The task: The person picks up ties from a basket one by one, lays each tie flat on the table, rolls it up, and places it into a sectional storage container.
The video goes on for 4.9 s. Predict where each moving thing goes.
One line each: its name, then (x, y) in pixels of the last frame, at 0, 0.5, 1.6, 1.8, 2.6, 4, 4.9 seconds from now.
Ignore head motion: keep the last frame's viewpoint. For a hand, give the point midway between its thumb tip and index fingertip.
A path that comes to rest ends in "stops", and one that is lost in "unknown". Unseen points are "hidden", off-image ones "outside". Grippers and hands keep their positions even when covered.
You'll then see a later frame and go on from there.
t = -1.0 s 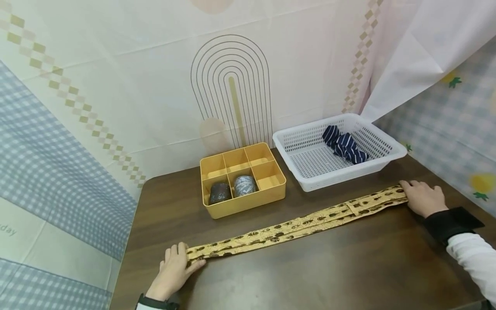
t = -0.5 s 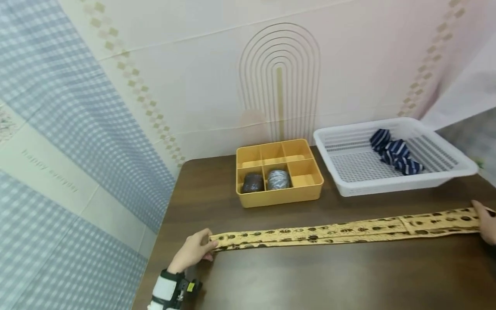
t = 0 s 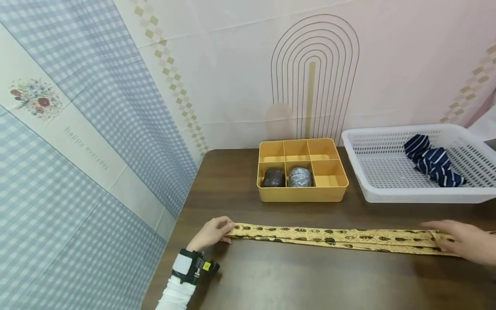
yellow patterned tie: (364, 239) (371, 239) (347, 239) stops
left hand: (236, 227) (236, 224) (241, 226) (243, 226) (245, 229) (242, 225) (249, 227)
right hand: (410, 231) (284, 230) (244, 233) (245, 232) (250, 229) (247, 231) (250, 226)

